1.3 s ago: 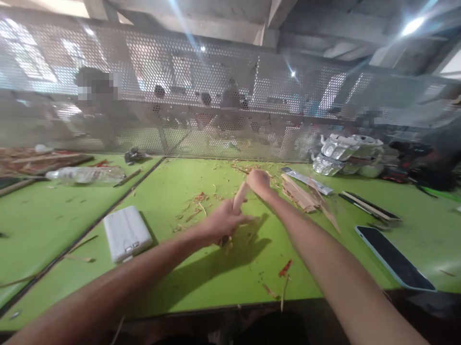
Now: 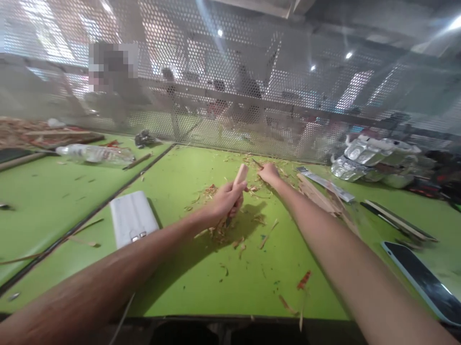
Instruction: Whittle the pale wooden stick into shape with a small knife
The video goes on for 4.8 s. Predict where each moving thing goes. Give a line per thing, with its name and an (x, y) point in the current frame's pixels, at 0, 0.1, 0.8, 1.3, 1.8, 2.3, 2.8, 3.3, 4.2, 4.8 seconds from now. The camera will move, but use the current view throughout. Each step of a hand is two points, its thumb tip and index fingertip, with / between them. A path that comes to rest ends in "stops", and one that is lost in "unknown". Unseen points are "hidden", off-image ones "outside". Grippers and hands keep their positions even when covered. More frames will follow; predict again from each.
pale wooden stick: (240, 178) (239, 177) (238, 179) (235, 178) stops
small dark carving knife: (259, 166) (257, 165) (276, 173) (263, 190) (261, 196) (268, 188) (268, 189) stops
left hand: (245, 183)/(246, 191) (245, 182)/(245, 190) (246, 189)/(240, 193) (248, 194)/(242, 191) (244, 191)/(237, 188) (245, 193)/(239, 188) (246, 194)/(239, 188) (246, 195)/(242, 191) (247, 194)/(241, 190) (243, 191)/(241, 189)
right hand: (259, 173)/(261, 174) (259, 173)/(260, 174) (255, 182)/(257, 183) (245, 197)/(247, 199) (246, 199)/(249, 205) (251, 190)/(252, 204) (253, 188)/(258, 204) (253, 189)/(260, 204) (253, 189)/(254, 198) (253, 189)/(258, 200)

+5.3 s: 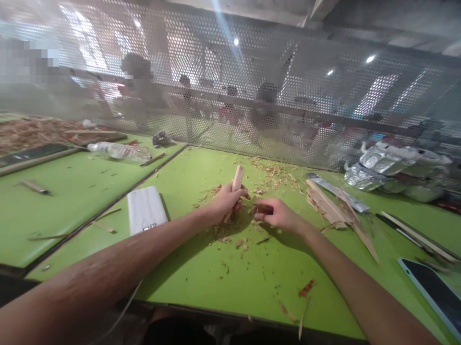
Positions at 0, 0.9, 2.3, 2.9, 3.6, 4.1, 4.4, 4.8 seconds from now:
small dark carving knife: (264, 208) (270, 186) (267, 188) (267, 188) (267, 192) (265, 194) (258, 196) (266, 192)
left hand: (246, 192)/(247, 194) (256, 197)/(252, 197) (250, 198)/(247, 194) stops
right hand: (253, 216)/(255, 218) (257, 196)/(259, 194) (258, 198)/(260, 198) (260, 198)/(258, 195) (260, 199)/(258, 196) (259, 201)/(258, 200) (255, 205)/(253, 199) (262, 197)/(261, 191)

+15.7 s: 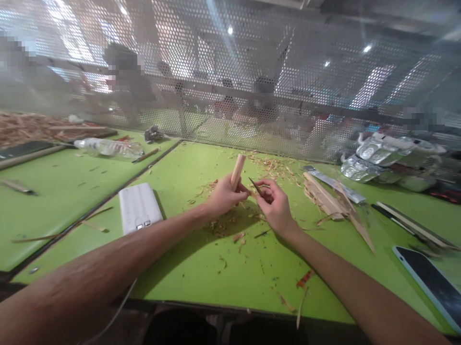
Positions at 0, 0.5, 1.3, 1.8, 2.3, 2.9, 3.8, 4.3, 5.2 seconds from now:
pale wooden stick: (237, 172) (239, 173) (239, 175) (241, 175) (244, 177) (238, 175) (237, 173) (246, 179) (243, 176)
small dark carving knife: (258, 189) (254, 192) (256, 189) (254, 190) (250, 194) (251, 192) (255, 187) (266, 182) (260, 187)
left hand: (250, 195)/(240, 187) (249, 198)/(240, 189) (249, 198)/(241, 189) (248, 198)/(241, 191) (252, 200)/(245, 192) (248, 195)/(242, 190) (249, 191)/(244, 186) (255, 195)/(252, 195) (248, 194)/(246, 194)

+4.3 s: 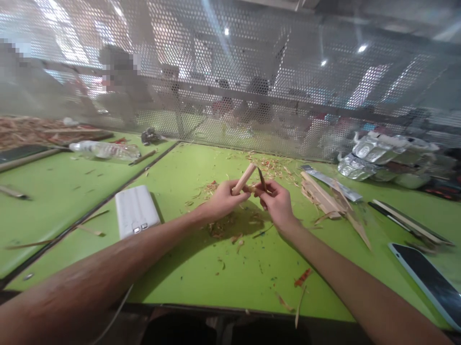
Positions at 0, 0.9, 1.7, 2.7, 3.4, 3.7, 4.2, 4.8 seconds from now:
small dark carving knife: (263, 182) (257, 187) (260, 184) (255, 186) (257, 190) (256, 194) (257, 193) (255, 196)
left hand: (252, 195)/(250, 195) (245, 194)/(244, 194) (247, 195)/(246, 193) (244, 195)/(242, 195) (242, 198)/(241, 198) stops
right hand: (253, 187)/(256, 189) (250, 191)/(250, 190) (249, 189)/(253, 193) (245, 192)/(252, 199) (247, 192)/(253, 199) (245, 194)/(253, 200) (247, 192)/(253, 198) (245, 196)/(250, 199)

